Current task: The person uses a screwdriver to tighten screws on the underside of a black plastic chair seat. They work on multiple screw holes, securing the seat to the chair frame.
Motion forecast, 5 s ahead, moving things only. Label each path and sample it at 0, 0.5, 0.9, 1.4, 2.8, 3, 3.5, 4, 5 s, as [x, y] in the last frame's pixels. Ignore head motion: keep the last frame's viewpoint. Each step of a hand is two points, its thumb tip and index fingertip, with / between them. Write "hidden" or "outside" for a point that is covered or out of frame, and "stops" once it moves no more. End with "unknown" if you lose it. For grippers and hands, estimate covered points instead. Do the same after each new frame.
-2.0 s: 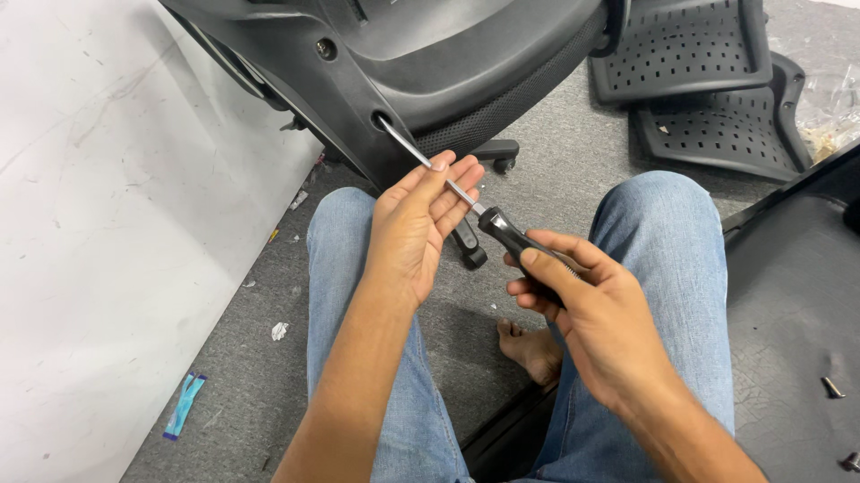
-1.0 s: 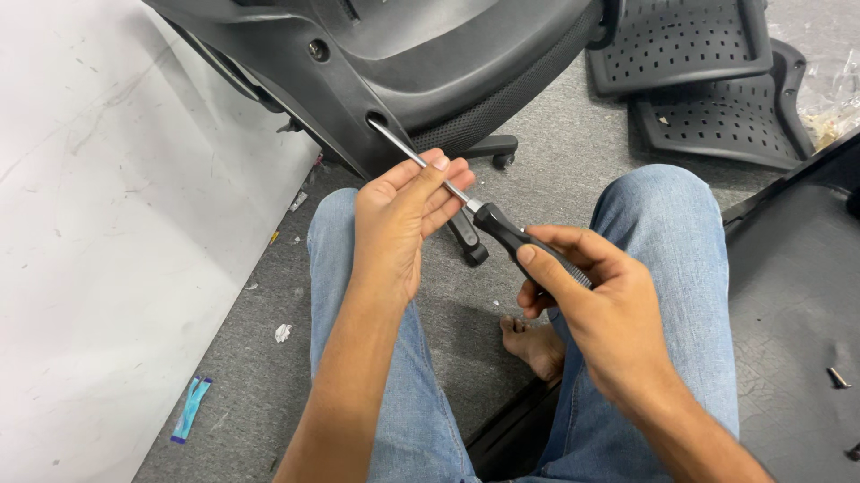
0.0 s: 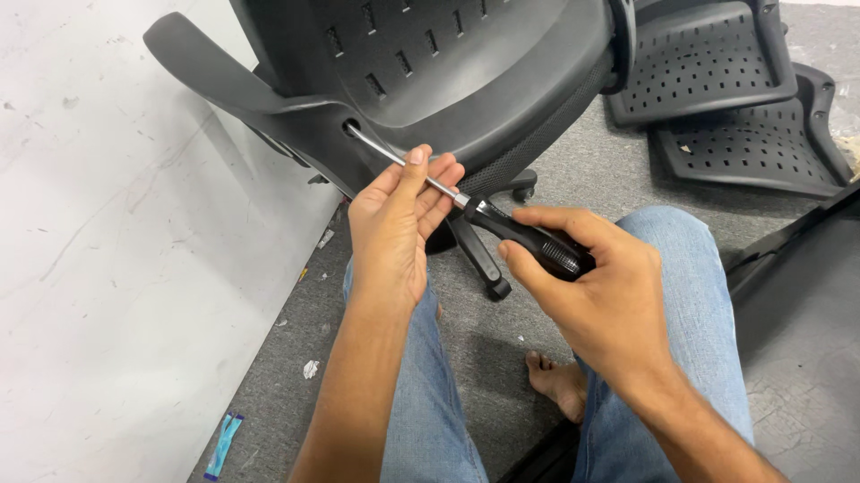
black-handled screwdriver: [473, 208] [470, 215] [465, 217] [460, 222] [466, 220] [465, 218] [460, 225] [463, 218] [467, 215]
right hand: [513, 252]/[526, 216] [503, 264]/[510, 225] [496, 270]/[503, 224] [498, 268]/[487, 237] [503, 261]/[496, 231] [501, 275]/[511, 229] [499, 275]/[493, 244] [516, 246]/[494, 235] [497, 265]/[507, 227]

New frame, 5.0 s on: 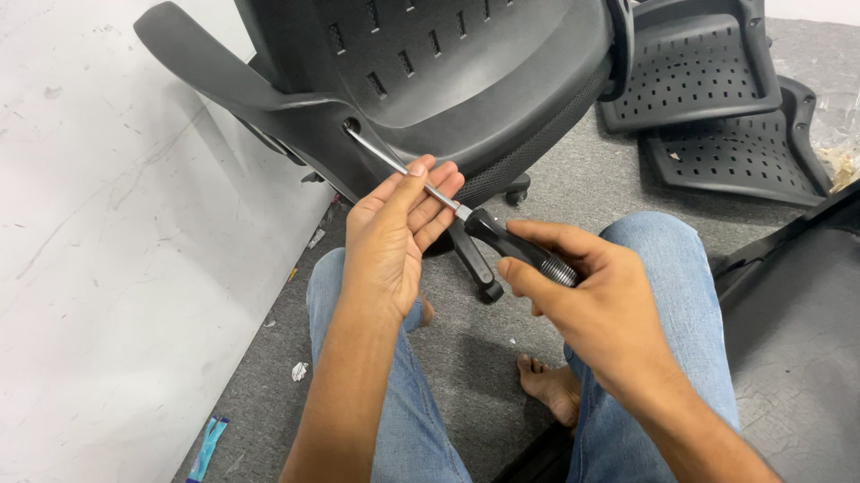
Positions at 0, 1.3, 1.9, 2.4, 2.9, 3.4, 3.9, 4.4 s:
right hand: [502, 270]/[511, 232] [504, 274]/[512, 239] [508, 269]/[499, 244] [526, 248]/[503, 251] [539, 241]/[517, 242] [536, 240]/[521, 224] [528, 241]/[508, 240] [532, 254]/[513, 241]

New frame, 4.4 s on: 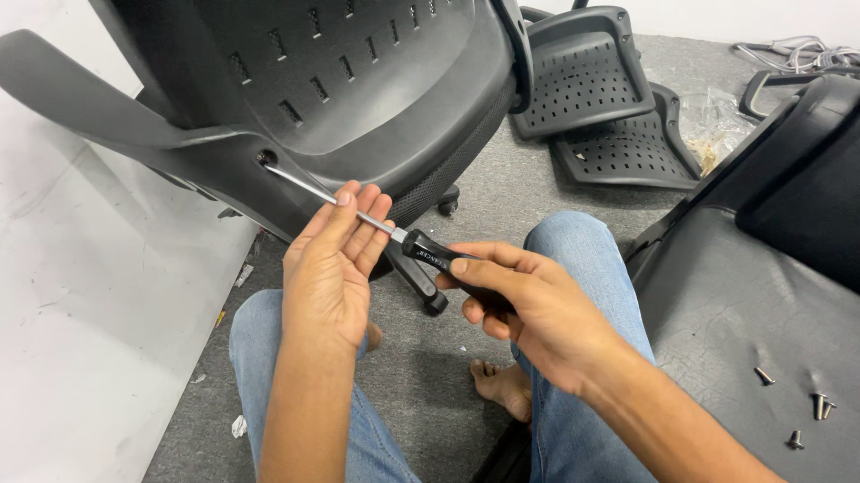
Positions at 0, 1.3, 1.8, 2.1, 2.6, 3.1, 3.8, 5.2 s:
right hand: [468, 268]/[448, 256] [466, 270]/[451, 265] [451, 279]/[442, 255] [465, 269]/[452, 255] [470, 263]/[456, 257] [461, 275]/[455, 255] [449, 280]/[449, 252] [449, 277]/[433, 271]

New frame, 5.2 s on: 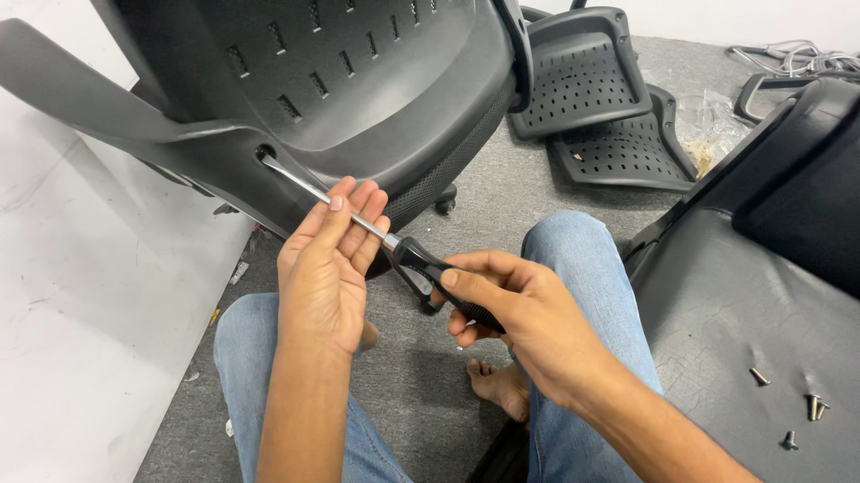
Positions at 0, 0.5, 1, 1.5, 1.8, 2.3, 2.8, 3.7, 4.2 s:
black-handled screwdriver: [396, 247] [402, 239] [400, 241] [397, 249] [414, 264] [504, 215] [507, 225] [576, 212] [599, 193]
black office chair: [349, 106] [349, 106] [349, 106] [349, 106] [349, 106] [354, 107] [322, 105] [291, 83] [299, 83]
recessed metal screw: [265, 154] [257, 159] [258, 158] [254, 161] [238, 155] stops
left hand: [339, 195]/[353, 182] [336, 200]/[355, 192] [337, 197]/[355, 188] [339, 196]/[360, 186] [362, 204]/[377, 192] [446, 157]/[430, 126] [400, 191]/[396, 158] [324, 186]/[315, 172] [507, 107]/[495, 122]
right hand: [451, 276]/[434, 269] [447, 273]/[439, 250] [448, 296]/[446, 249] [436, 310]/[441, 259] [456, 321]/[446, 283] [498, 254]/[493, 247] [498, 268]/[488, 259] [563, 253]/[554, 245] [593, 230]/[581, 229]

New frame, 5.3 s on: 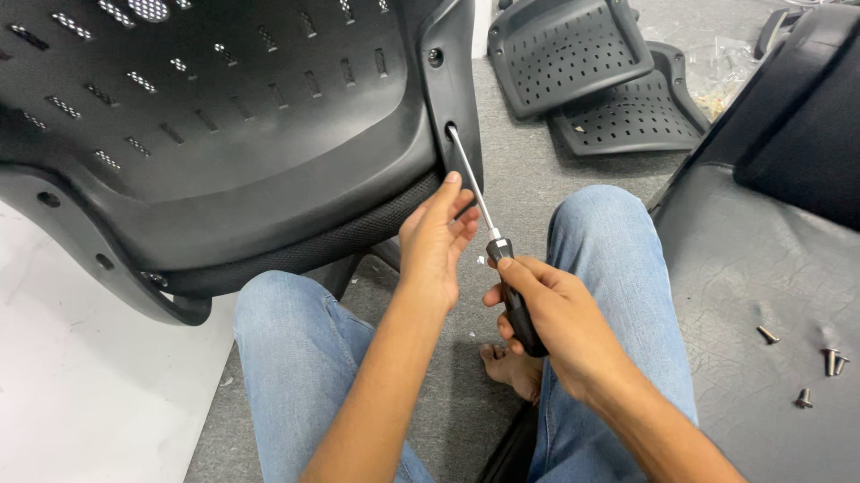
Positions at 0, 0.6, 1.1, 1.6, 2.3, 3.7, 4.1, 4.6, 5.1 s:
black-handled screwdriver: [497, 241] [496, 223] [497, 219] [491, 219] [492, 222] [490, 226] [485, 225] [498, 214] [500, 217]
left hand: [454, 178]/[461, 184] [467, 135]/[469, 138] [460, 127]/[467, 134] [457, 122]/[470, 136] [463, 128]/[472, 141] [462, 131]/[474, 141] stops
right hand: [503, 259]/[485, 277] [526, 241]/[497, 254] [522, 241]/[497, 256] [503, 229]/[484, 257] [502, 236]/[484, 262] [491, 237]/[486, 265] [491, 235]/[479, 266] [516, 227]/[490, 261] [514, 229]/[499, 248]

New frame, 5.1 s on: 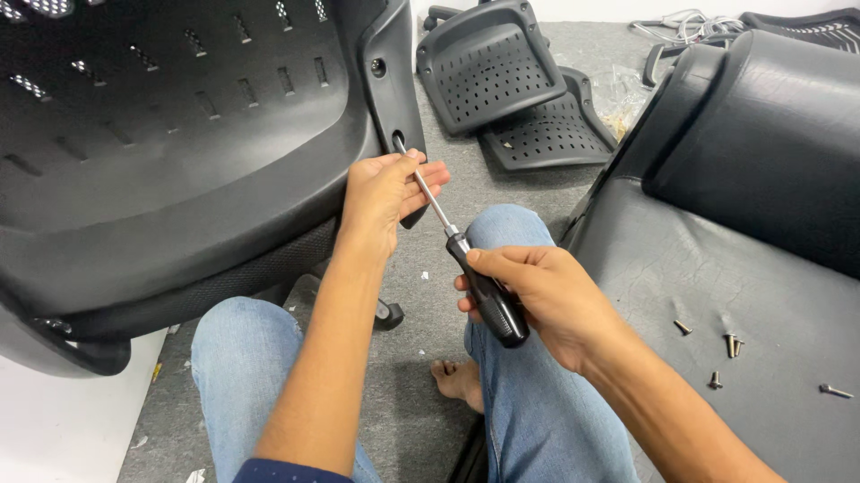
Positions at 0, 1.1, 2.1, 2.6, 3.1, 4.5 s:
right hand: [474, 252]/[459, 272] [456, 262]/[447, 282] [468, 250]/[442, 275] [466, 242]/[441, 265] [461, 247]/[445, 270] [455, 253]/[437, 277]

